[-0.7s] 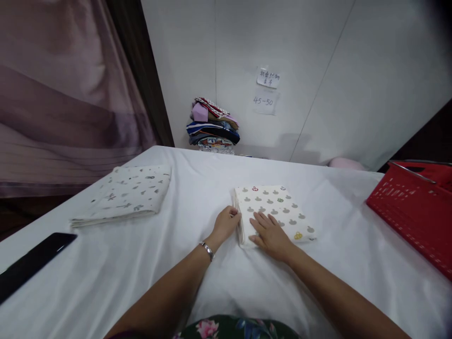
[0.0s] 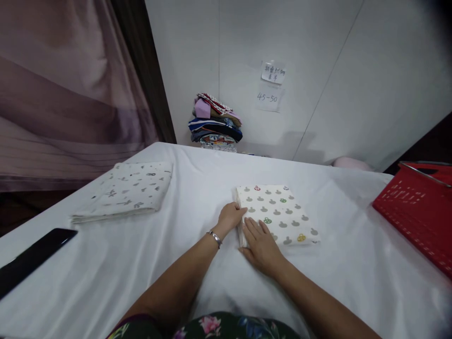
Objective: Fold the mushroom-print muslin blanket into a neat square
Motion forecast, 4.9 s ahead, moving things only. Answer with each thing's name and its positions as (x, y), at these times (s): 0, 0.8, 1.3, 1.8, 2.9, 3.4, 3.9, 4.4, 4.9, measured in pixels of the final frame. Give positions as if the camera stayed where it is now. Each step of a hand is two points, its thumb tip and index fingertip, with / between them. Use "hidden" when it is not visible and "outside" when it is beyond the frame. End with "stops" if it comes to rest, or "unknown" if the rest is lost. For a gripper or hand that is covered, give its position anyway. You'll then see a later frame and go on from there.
left hand: (245, 209)/(241, 214) (244, 206)/(241, 213) (243, 193)/(239, 200) (259, 201)/(255, 190) (266, 215)/(260, 203) (266, 225)/(263, 210) stops
right hand: (241, 248)/(240, 226) (239, 254)/(234, 234) (238, 255)/(232, 237) (238, 251)/(234, 239) unknown

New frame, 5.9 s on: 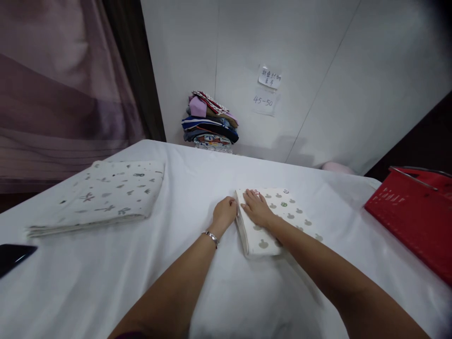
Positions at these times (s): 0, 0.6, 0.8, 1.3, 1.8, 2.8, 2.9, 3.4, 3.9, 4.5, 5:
cream mushroom-print muslin blanket: (274, 218) (276, 218) (275, 218) (275, 219) (283, 217) (286, 215) (286, 215) (286, 215) (301, 224) (304, 227) (304, 227)
left hand: (234, 203)/(236, 201) (238, 200)/(233, 197) (242, 200)/(233, 197) (244, 208)/(234, 196) (257, 215)/(246, 202) (250, 201)/(247, 203) (247, 201)/(246, 204) (246, 203)/(245, 201) (276, 252)/(271, 253) (282, 260)/(273, 262) (262, 204)/(263, 197)
right hand: (242, 205)/(242, 195) (243, 218)/(240, 202) (272, 215)/(270, 201) (296, 214)/(301, 205) (296, 201)/(296, 191) (259, 235)/(258, 212) (258, 236)/(258, 213) (260, 236)/(257, 214) (321, 269)/(300, 253) (287, 251)/(282, 230) (287, 251)/(282, 232)

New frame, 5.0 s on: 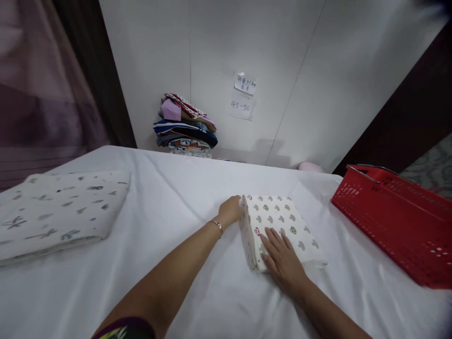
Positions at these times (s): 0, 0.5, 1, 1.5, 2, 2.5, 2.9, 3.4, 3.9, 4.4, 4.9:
cream mushroom-print muslin blanket: (279, 228) (277, 224) (242, 211) (249, 214) (242, 210) (241, 209) (241, 208) (240, 207) (243, 210) (242, 208) (242, 206)
left hand: (240, 209)/(241, 202) (239, 195)/(245, 195) (198, 198)/(204, 196) (214, 204)/(218, 196) (235, 221)/(238, 213) (249, 235)/(251, 228) (250, 249)/(259, 234) (255, 245)/(257, 240) (261, 242)/(256, 240) (261, 234)/(256, 238) (260, 229)/(255, 235)
right hand: (264, 255)/(259, 235) (260, 252)/(255, 233) (239, 237)/(232, 224) (243, 240)/(235, 228) (251, 233)/(244, 225) (281, 211)/(281, 219) (279, 215)/(282, 221) (283, 223)/(277, 216) (279, 227)/(272, 221) (277, 224)/(270, 225) (275, 228)/(268, 222)

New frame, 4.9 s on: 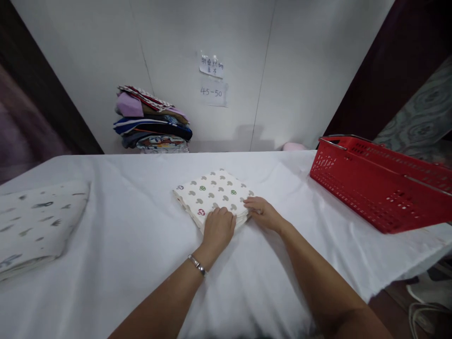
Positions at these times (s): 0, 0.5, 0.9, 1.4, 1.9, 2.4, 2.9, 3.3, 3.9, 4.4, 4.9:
left hand: (234, 216)/(231, 222) (234, 216)/(231, 222) (237, 221)/(233, 224) (236, 222)/(233, 222) (235, 220)/(232, 221) (234, 223)/(234, 217) (233, 223)/(238, 222) (237, 226)/(237, 222) (234, 223)/(236, 221) (239, 226)/(236, 223) (238, 225)/(236, 221)
right hand: (251, 211)/(243, 207) (246, 214)/(241, 208) (247, 212)/(242, 210) (249, 214)/(242, 210) (248, 213)/(241, 208) (250, 213)/(243, 210) (254, 213)/(246, 211) (254, 213)/(246, 212) (253, 215)/(243, 210) (254, 213)/(245, 208) (265, 205)/(259, 195)

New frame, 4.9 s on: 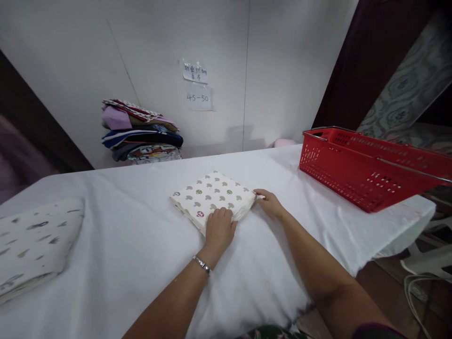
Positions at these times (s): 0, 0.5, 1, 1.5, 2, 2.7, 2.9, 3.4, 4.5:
cream mushroom-print muslin blanket: (213, 197) (212, 197) (213, 197) (212, 198) (212, 199) (212, 199) (213, 199) (211, 198) (210, 207)
left hand: (234, 221)/(232, 218) (234, 219)/(231, 218) (233, 217)/(231, 217) (233, 216)/(230, 217) (232, 216)/(230, 217) (236, 224)/(233, 219) (235, 222)/(233, 219) (235, 222)/(233, 219) (203, 208)/(208, 204)
right hand: (258, 200)/(252, 192) (254, 199)/(251, 192) (253, 201)/(251, 191) (250, 209)/(246, 212) (245, 211)/(240, 213) (249, 213)/(244, 216) (250, 212)/(245, 212) (255, 200)/(253, 196) (223, 198)/(224, 188)

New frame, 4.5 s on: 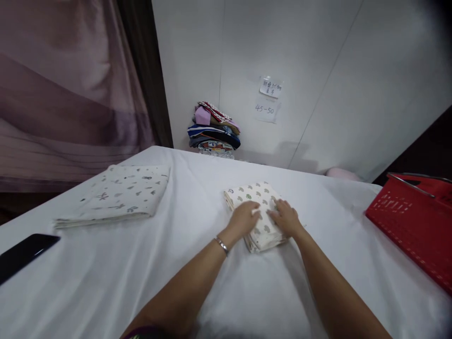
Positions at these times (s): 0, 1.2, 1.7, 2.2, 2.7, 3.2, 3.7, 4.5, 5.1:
cream mushroom-print muslin blanket: (258, 214) (255, 210) (254, 214) (261, 211) (258, 207) (253, 206) stops
left hand: (254, 212)/(259, 210) (228, 186)/(232, 181) (253, 213)/(251, 200) (242, 204)/(235, 190) (237, 199)/(229, 182) (228, 208)/(227, 207) (229, 227)/(226, 228) (225, 219)/(223, 227) (234, 225)/(229, 234)
right hand: (271, 210)/(273, 201) (265, 212)/(268, 203) (254, 191)/(255, 183) (267, 194)/(272, 186) (274, 206)/(276, 199) (267, 211)/(266, 201) (236, 224)/(233, 224) (237, 223)/(235, 226) (240, 221)/(239, 225)

